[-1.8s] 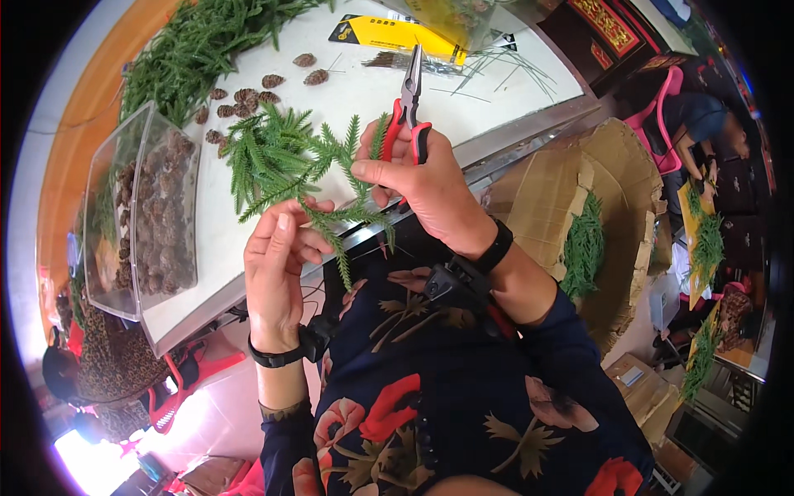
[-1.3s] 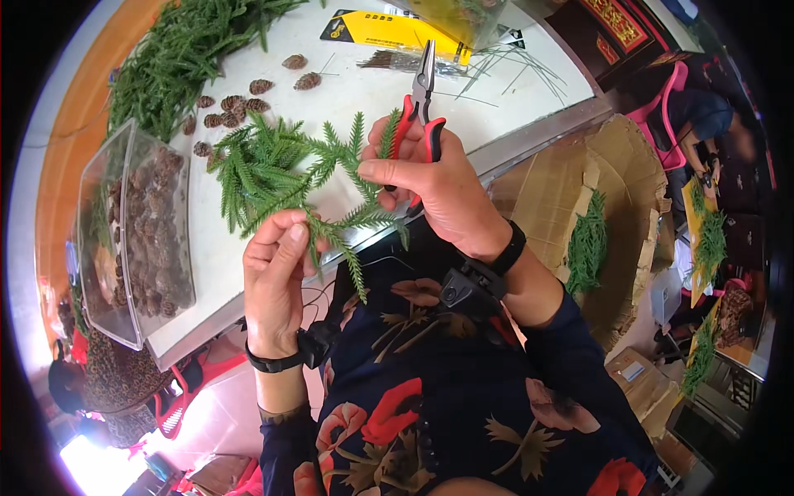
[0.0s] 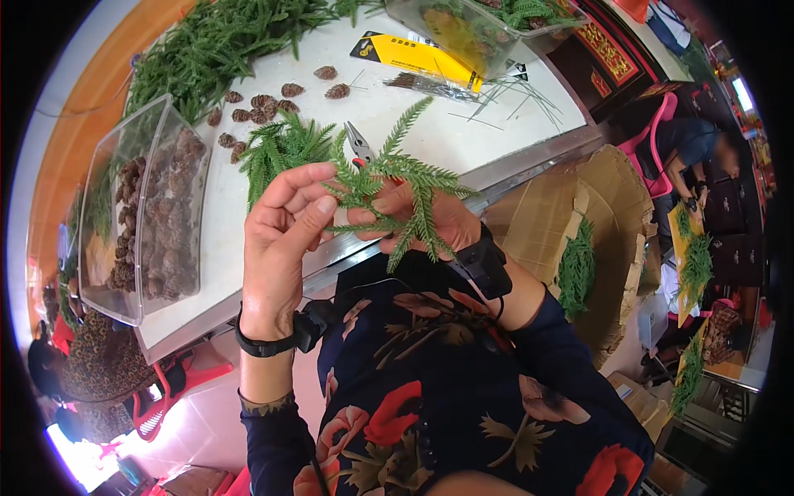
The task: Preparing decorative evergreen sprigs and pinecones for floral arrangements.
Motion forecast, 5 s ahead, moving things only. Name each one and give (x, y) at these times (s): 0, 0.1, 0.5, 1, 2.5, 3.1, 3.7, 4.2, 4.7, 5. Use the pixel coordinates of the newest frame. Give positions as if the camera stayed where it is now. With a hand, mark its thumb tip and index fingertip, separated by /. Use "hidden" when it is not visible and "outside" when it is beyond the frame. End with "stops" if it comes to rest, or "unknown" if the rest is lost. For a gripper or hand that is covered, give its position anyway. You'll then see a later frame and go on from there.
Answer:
red and black needle-nose pliers: (365, 156) (360, 158) (368, 158) (445, 115) (441, 130) (450, 117) (434, 131) (434, 139) (408, 136) (443, 122)
green evergreen sprig ring: (397, 188) (392, 190) (385, 197) (368, 180) (363, 171) (362, 198) (373, 195) (356, 201) (374, 209) (373, 177)
left hand: (326, 197)/(330, 172) (329, 199)/(329, 173) (350, 215)/(351, 200) (320, 184)/(322, 162) (329, 186)/(331, 184) (332, 181)/(332, 175) (333, 186)/(335, 179) (326, 192)/(331, 185) (332, 181)/(332, 172) (316, 208)/(308, 194)
right hand: (378, 203)/(340, 185) (374, 206)/(334, 191) (379, 197)/(349, 188) (391, 174)/(401, 141) (386, 179)/(399, 153) (400, 163)/(412, 144) (386, 178)/(398, 164) (394, 182)/(400, 170) (378, 192)/(386, 171) (391, 166)/(407, 148)

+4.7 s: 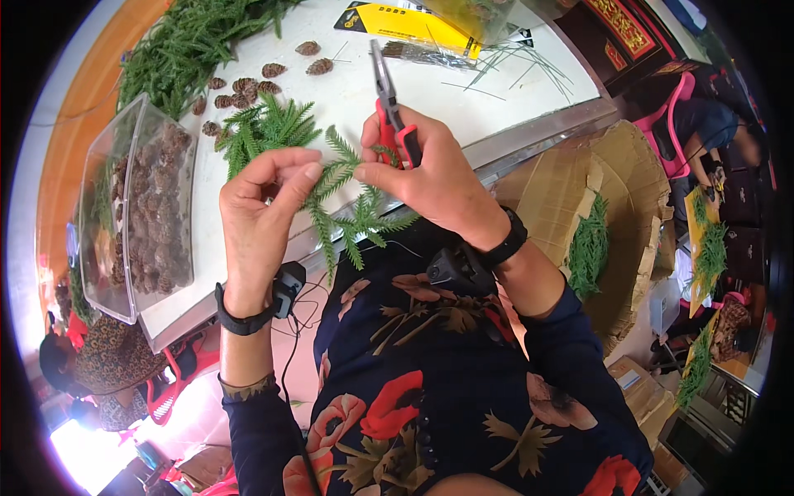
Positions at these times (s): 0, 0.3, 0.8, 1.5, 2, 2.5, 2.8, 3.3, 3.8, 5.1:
red and black needle-nose pliers: (391, 112) (430, 95) (440, 120) (405, 116) (449, 95) (437, 118) (438, 130) (435, 127) (438, 131) (463, 75)
green evergreen sprig ring: (351, 196) (349, 160) (350, 140) (339, 175) (210, 147) (273, 142) (273, 137) (267, 138) (267, 138) hidden
green evergreen sprig ring: hidden hidden hidden hidden hidden hidden hidden hidden (180, 19) (327, 126)
left hand: (309, 166)/(310, 155) (293, 196)/(286, 181) (330, 177)/(327, 155) (328, 172)/(325, 152) (202, 117)/(210, 115) (266, 128)/(256, 117) (256, 123)/(242, 115) (237, 19)/(231, 15) (184, 1)/(186, 5) (305, 139)/(304, 134)
right hand: (359, 175)/(368, 151) (373, 145)/(390, 124) (377, 160)/(400, 140) (357, 168)/(375, 152) (403, 121)/(414, 117) (412, 125)/(423, 122) (412, 132)/(424, 129) (409, 127)/(423, 124) (412, 129)/(424, 126) (401, 110)/(414, 99)

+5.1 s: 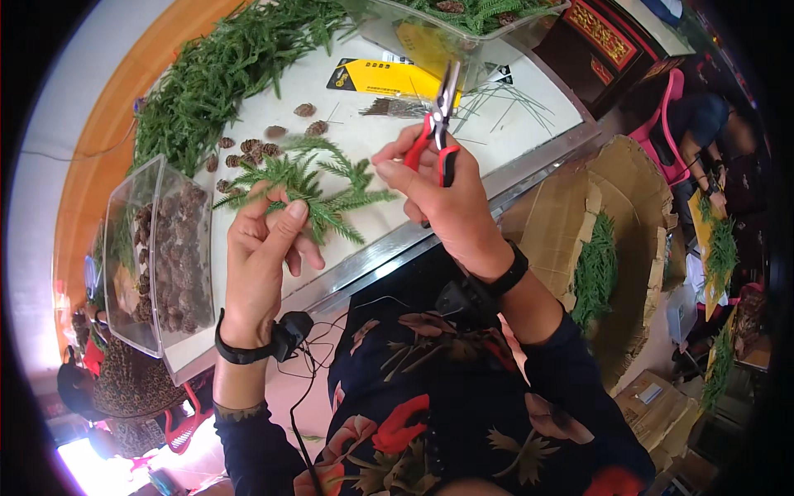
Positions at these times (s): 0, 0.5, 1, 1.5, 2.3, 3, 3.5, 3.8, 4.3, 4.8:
red and black needle-nose pliers: (439, 128) (444, 146) (449, 156) (448, 156) (422, 150) (419, 153) (426, 156) stops
green evergreen sprig ring: (320, 192) (353, 211) (358, 227) (382, 225) (331, 238) (279, 205) (268, 203) (276, 201) (311, 210) (335, 223)
left hand: (301, 205)/(302, 199) (367, 238)/(358, 217) (363, 256)/(347, 220) (386, 265)/(337, 195) (298, 237)/(302, 221) (247, 182)/(245, 186) (225, 191)/(222, 189) (247, 199)/(245, 183) (303, 196)/(300, 173) (328, 188)/(327, 183)
right hand: (380, 174)/(393, 161) (386, 195)/(398, 174) (400, 206)/(408, 192) (398, 203)/(409, 185) (431, 174)/(439, 142) (431, 156)/(436, 129) (344, 125)/(364, 135) (330, 130)/(344, 141) (354, 105)/(359, 102) (348, 190)/(350, 173)

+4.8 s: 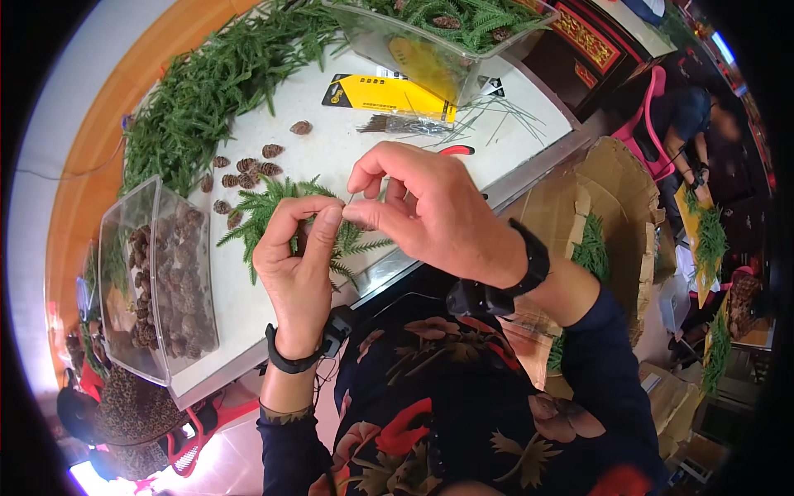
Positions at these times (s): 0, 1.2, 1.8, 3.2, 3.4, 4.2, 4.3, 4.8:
green evergreen sprig ring: (347, 246) (329, 243) (331, 239) (343, 253) (350, 260) (356, 284) stops
small pinecone with wire stem: hidden (353, 256) (370, 246) (368, 268) (373, 271) (374, 286) (370, 287) (355, 298)
left hand: (338, 211)/(336, 206) (310, 252)/(267, 229) (311, 247)/(293, 233) (334, 266)/(333, 252) (349, 272)/(345, 260) (362, 285)/(354, 276) (356, 284)/(350, 272) (344, 282)/(348, 268)
right hand: (361, 213)/(363, 196) (355, 262)/(353, 241) (368, 254)/(366, 237) (360, 269)/(366, 236) (369, 278)/(372, 236) (355, 269)/(345, 259) (355, 260)/(347, 254) (369, 269)/(365, 268)

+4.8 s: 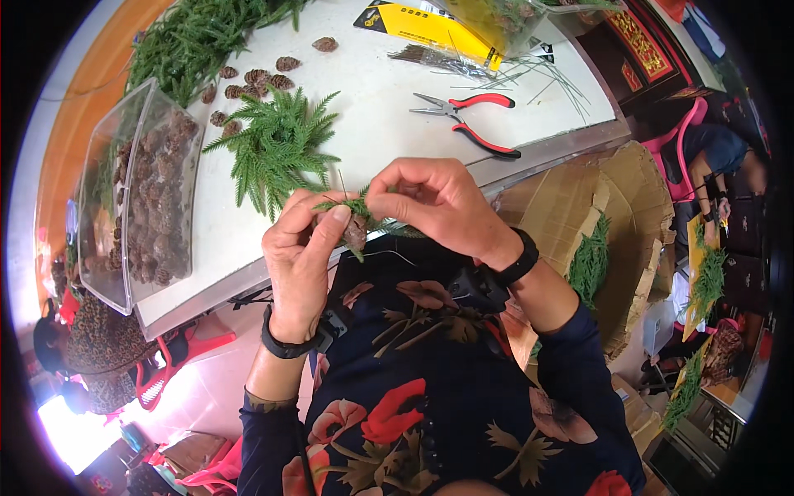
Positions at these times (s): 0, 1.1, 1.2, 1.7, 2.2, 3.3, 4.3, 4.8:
red and black needle-nose pliers: (462, 115) (462, 115) (462, 115) (462, 115) (462, 115) (466, 113) (494, 50) (451, 42)
green evergreen sprig ring: (355, 213) (381, 267) (379, 268) (361, 239) (386, 136) (382, 70) (371, 87) (348, 107)
small pinecone with wire stem: (355, 233) (366, 270) (364, 272) (336, 222) (359, 118) (369, 62) (341, 73) (318, 77)
left hand: (344, 213)/(352, 198) (371, 234)/(381, 237) (370, 234)/(381, 237) (356, 177)/(368, 179) (373, 81)/(400, 79) (377, 32)/(385, 32) (368, 33)/(379, 39) (349, 41)/(364, 49)
right hand: (376, 204)/(371, 202) (387, 229)/(383, 224) (386, 228)/(381, 221) (378, 179)/(374, 169) (401, 77)/(403, 70) (482, 132)/(482, 78) (501, 86)/(496, 50) (472, 64)/(431, 22)

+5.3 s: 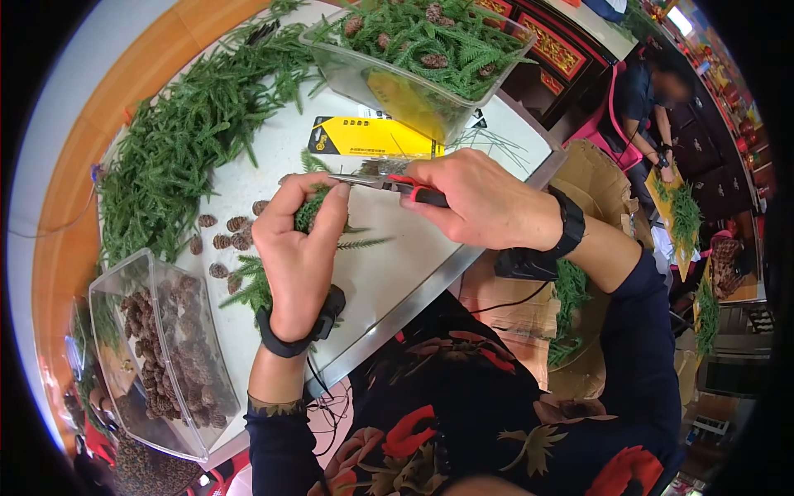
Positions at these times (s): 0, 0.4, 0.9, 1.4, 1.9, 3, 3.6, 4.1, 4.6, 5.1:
red and black needle-nose pliers: (392, 185) (401, 173) (394, 191) (402, 176) (400, 197) (416, 173) (418, 180) (418, 194) (408, 201) (408, 202)
green evergreen sprig ring: (323, 217) (349, 258) (349, 264) (356, 260) (351, 251) (355, 253) (365, 266) (365, 251) stops
small pinecone with wire stem: (320, 249) (318, 242) (320, 251) (331, 252) (335, 242) (339, 243) (345, 251) (347, 236) stops
left hand: (334, 191)/(335, 188) (328, 200)/(339, 205) (337, 205)/(347, 208) (340, 207)/(351, 204) (342, 205)/(346, 200) (344, 202)/(354, 198) (356, 209)/(366, 200) (347, 198)/(351, 191) stops
right hand: (432, 214)/(413, 187) (416, 180)/(390, 148) (414, 213)/(388, 187) (418, 187)/(396, 157) (428, 219)/(431, 193) (433, 204)/(433, 171) (437, 191)/(432, 163) (425, 227)/(439, 200) (418, 235)/(441, 214) (416, 238)/(435, 220)

